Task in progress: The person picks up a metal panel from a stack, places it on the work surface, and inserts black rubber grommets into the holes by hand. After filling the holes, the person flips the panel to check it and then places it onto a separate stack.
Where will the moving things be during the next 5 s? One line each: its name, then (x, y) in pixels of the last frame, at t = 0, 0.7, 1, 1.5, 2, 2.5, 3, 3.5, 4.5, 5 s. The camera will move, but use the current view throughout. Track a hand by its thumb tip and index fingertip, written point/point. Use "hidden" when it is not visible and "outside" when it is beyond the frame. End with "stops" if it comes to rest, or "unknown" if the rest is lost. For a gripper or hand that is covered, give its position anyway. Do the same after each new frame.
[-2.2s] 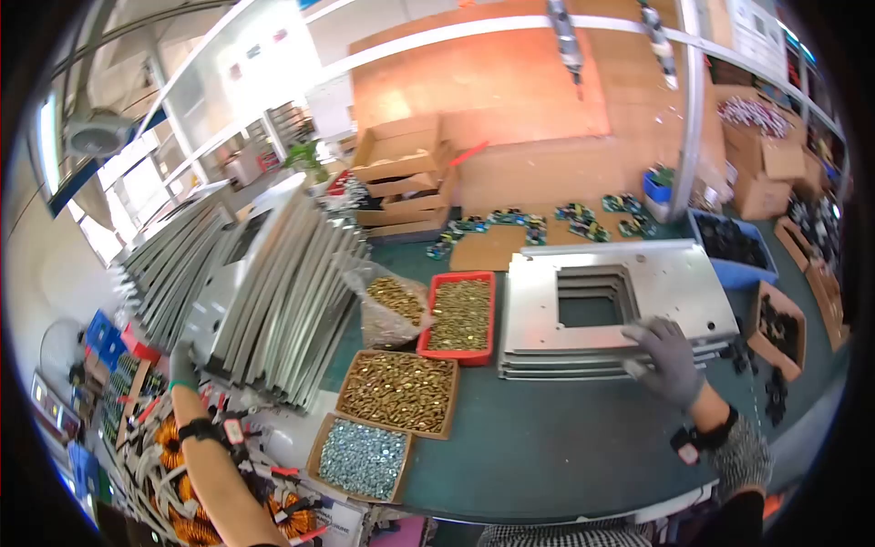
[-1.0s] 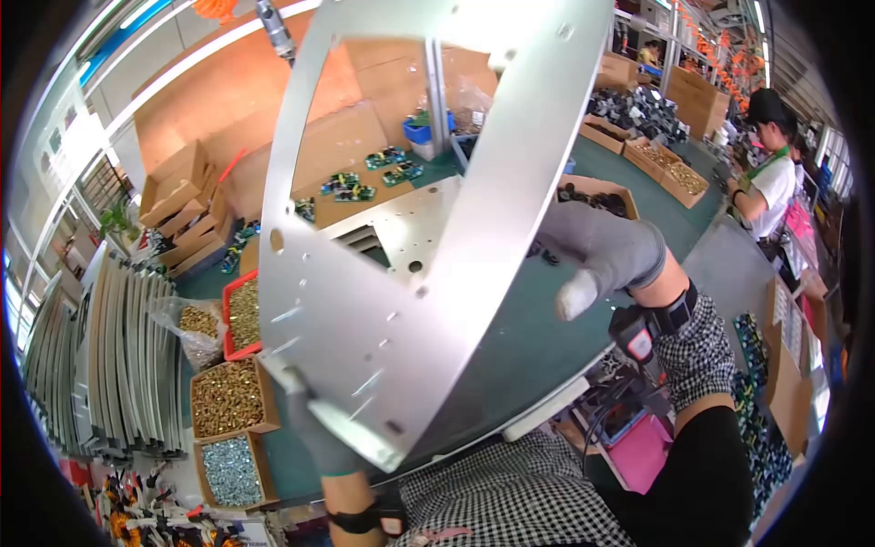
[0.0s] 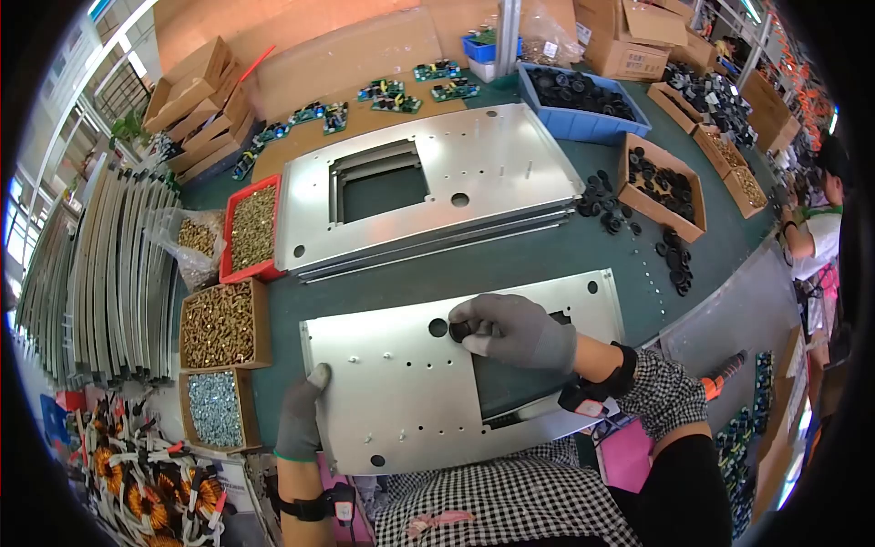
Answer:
metal panel with rectangular cutout: (465, 376) (466, 373) (465, 375) (461, 375) (468, 361) (471, 365) (471, 362) (469, 365) (464, 344) (456, 339)
large black rubber grommet: (459, 330) (436, 327) (436, 326) (442, 330) (431, 318) (430, 318) (431, 320) (432, 323) (455, 289) (455, 289)
small black rubber grommet: hidden hidden hidden hidden (634, 226) (584, 270) (578, 274) (588, 275) (584, 281) (576, 286)
left hand: (322, 369)/(344, 362) (327, 367)/(340, 366) (327, 367)/(339, 366) (325, 372)/(337, 368) (317, 363)/(340, 356) (321, 367)/(342, 361) (324, 367)/(338, 362) (323, 370)/(338, 361) (343, 362)/(356, 331) (349, 357)/(353, 324)
right hand: (472, 343)/(457, 317) (450, 338)/(438, 326) (457, 330)/(444, 321) (457, 336)/(442, 307) (640, 226)/(638, 218) (595, 276)/(585, 263) (588, 283)/(583, 272) (586, 278)/(592, 258) (398, 430)/(382, 410) (407, 423)/(396, 410)

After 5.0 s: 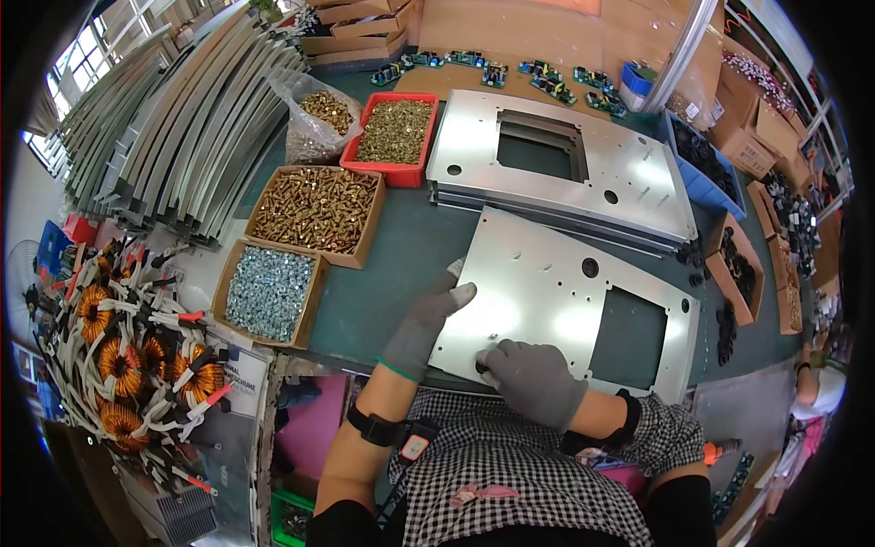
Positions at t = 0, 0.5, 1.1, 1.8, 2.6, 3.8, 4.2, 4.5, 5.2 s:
metal panel with rectangular cutout: (574, 312) (578, 314) (393, 132) (166, 74) (156, 6) stops
metal panel with rectangular cutout: (591, 157) (591, 157) (591, 157) (589, 159) (694, 58) (557, 334) (557, 343) stops
large black rubber grommet: (589, 268) (591, 270) (361, 46) hidden hidden hidden hidden hidden hidden
small black rubber grommet: (685, 305) (689, 311) (626, 2) hidden hidden hidden hidden hidden hidden
small black rubber grommet: (483, 365) (485, 368) (289, 313) hidden hidden hidden hidden hidden hidden
large black rubber grommet: hidden hidden hidden hidden hidden (724, 313) (627, 281) (560, 280) (557, 284)
left hand: (467, 290)/(470, 262) (471, 292)/(472, 261) (193, 229)/(197, 192) (96, 179)/(104, 181) (439, 228)/(402, 133) (450, 277)/(461, 283) (454, 292)/(456, 297) (457, 295)/(454, 293) (461, 296)/(456, 289)
right hand: (495, 376)/(490, 359) (501, 359)/(504, 331) (726, 307)/(749, 295) (583, 207)/(589, 166) outside (724, 312)/(726, 309) (634, 294)/(627, 269) (567, 293)/(558, 273) (565, 295)/(562, 281)

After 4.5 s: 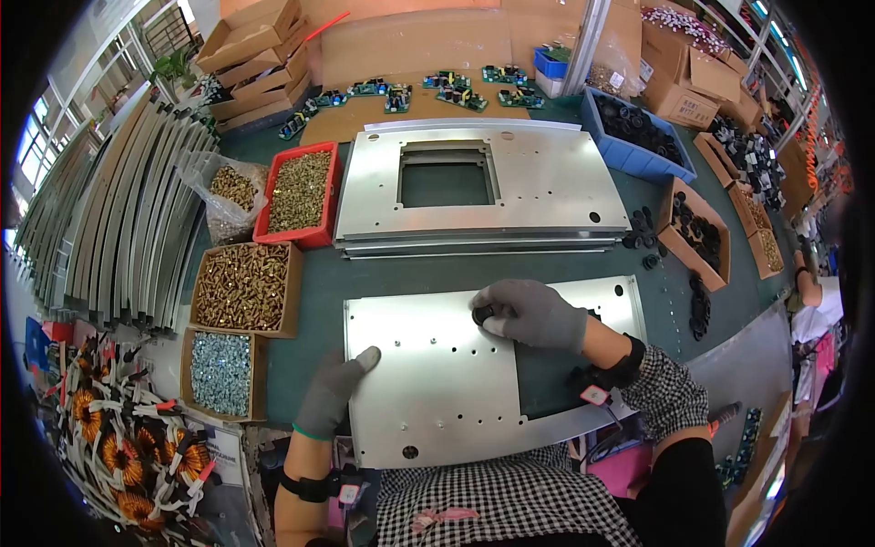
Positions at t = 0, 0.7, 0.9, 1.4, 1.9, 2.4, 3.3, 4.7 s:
metal panel with rectangular cutout: (503, 369) (501, 363) (504, 369) (516, 364) (522, 365) (525, 362) (518, 373) (485, 373)
small black rubber grommet: hidden hidden hidden hidden (631, 270) (621, 290) (621, 296) (612, 315)
left hand: (376, 353)/(380, 347) (380, 353)/(381, 342) (380, 354)/(383, 347) (377, 352)/(375, 340) (375, 358)/(376, 344) (376, 356)/(378, 341) (373, 357)/(372, 341) (378, 356)/(383, 324)
right hand: (491, 326)/(481, 305) (492, 326)/(487, 312) (489, 324)/(485, 300) (562, 273)/(564, 262) (635, 276)/(633, 266) (629, 293)/(623, 285) (619, 293)/(621, 283) (433, 435)/(425, 422)

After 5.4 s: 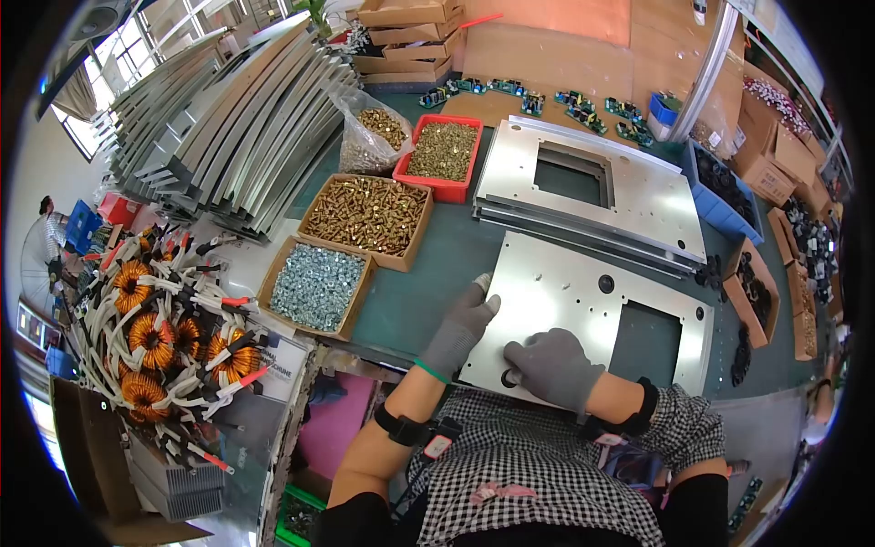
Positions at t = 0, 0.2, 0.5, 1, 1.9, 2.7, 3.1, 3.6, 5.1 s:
metal panel with rectangular cutout: (602, 328) (602, 323) (252, 23) (214, 80) outside hidden hidden hidden hidden
metal panel with rectangular cutout: (615, 187) (615, 187) (615, 187) (611, 186) (740, 97) (569, 342) (566, 358) stops
large black rubber grommet: (606, 284) (610, 281) (268, 32) hidden hidden hidden hidden hidden hidden
small black rubber grommet: (699, 313) (703, 312) outside hidden hidden hidden hidden hidden hidden
small black rubber grommet: (510, 379) (508, 390) (265, 228) hidden hidden hidden hidden hidden hidden
large black rubber grommet: hidden hidden hidden hidden hidden (732, 360) (665, 314) (590, 299) (581, 304)
left hand: (499, 298)/(495, 281) (496, 299)/(498, 274) (178, 179)/(186, 164) (146, 165)/(149, 169) (542, 192)/(554, 199) (472, 298)/(480, 295) (491, 284)/(493, 294) (486, 287)/(486, 303) (490, 292)/(486, 299)
right hand: (516, 374)/(516, 359) (523, 368)/(524, 349) (699, 262)/(708, 251) (607, 219)/(616, 195) unknown

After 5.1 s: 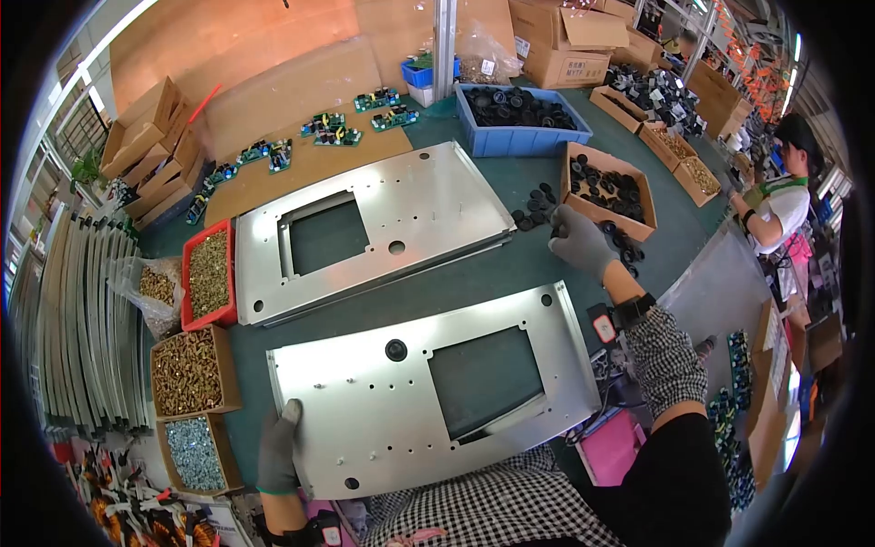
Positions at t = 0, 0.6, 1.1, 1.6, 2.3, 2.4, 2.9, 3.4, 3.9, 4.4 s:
metal panel with rectangular cutout: (431, 391) (433, 391) (431, 391) (430, 391) (429, 392) (429, 391) (405, 388) stops
small black rubber grommet: (558, 230) (546, 298) (546, 299) (549, 299) (547, 301) (544, 300) (512, 329) (502, 344) (499, 351) (498, 352)
small black rubber grommet: hidden hidden hidden hidden (575, 221) (572, 222) (354, 458) (350, 464) stops
left hand: (293, 403)/(305, 400) (296, 400)/(308, 400) (294, 403)/(303, 400) (293, 402)/(303, 404) (293, 400)/(304, 400) (290, 398)/(304, 399) (289, 398)/(310, 385) (299, 392)/(311, 382) stops
right hand: (555, 245)/(556, 229) (552, 306)/(548, 295) (557, 298)/(545, 272) (561, 271)/(563, 260) (580, 226)/(582, 218) (573, 227)/(572, 219) (364, 468)/(355, 455) (358, 469)/(347, 459) stops

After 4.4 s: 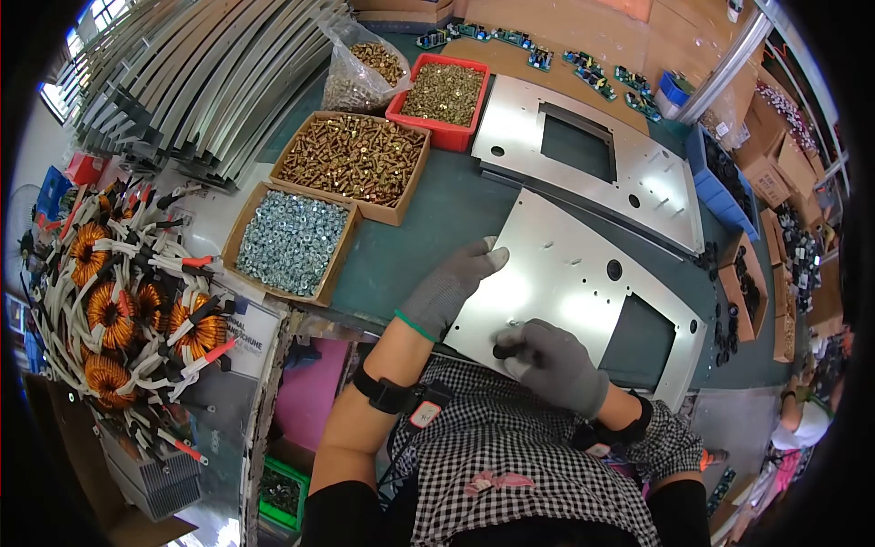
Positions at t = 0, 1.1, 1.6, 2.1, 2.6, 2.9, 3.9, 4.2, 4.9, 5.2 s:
metal panel with rectangular cutout: (599, 309) (599, 307) (616, 324) (616, 313) (605, 308) (601, 309) (608, 314) (601, 263) (183, 3) (174, 17)
large black rubber grommet: (614, 269) (615, 269) (625, 269) (624, 267) (617, 269) (617, 271) (622, 275) (624, 176) hidden hidden
small black rubber grommet: (693, 325) (694, 323) (716, 320) (713, 314) (697, 321) (697, 325) (706, 331) hidden hidden hidden
small black rubber grommet: (505, 350) (500, 352) (712, 258) hidden hidden hidden hidden hidden hidden hidden
small black rubber grommet: hidden hidden hidden (650, 298) (503, 352) (499, 358) (506, 357) (423, 382) hidden hidden
left hand: (500, 250)/(501, 254) (503, 249)/(503, 246) (521, 258)/(520, 253) (519, 255)/(515, 249) (509, 254)/(508, 248) (505, 252)/(505, 246) (518, 252)/(513, 253) (361, 200)/(384, 188) (93, 98)/(91, 98) (91, 100)/(94, 108)
right hand: (510, 366)/(505, 344) (508, 365)/(495, 352) (708, 267)/(708, 263) (657, 308)/(655, 292) (504, 365)/(504, 344) (510, 365)/(504, 349) (515, 350)/(517, 325) (742, 260)/(743, 236) (704, 208)/(700, 202) (618, 201)/(624, 165)

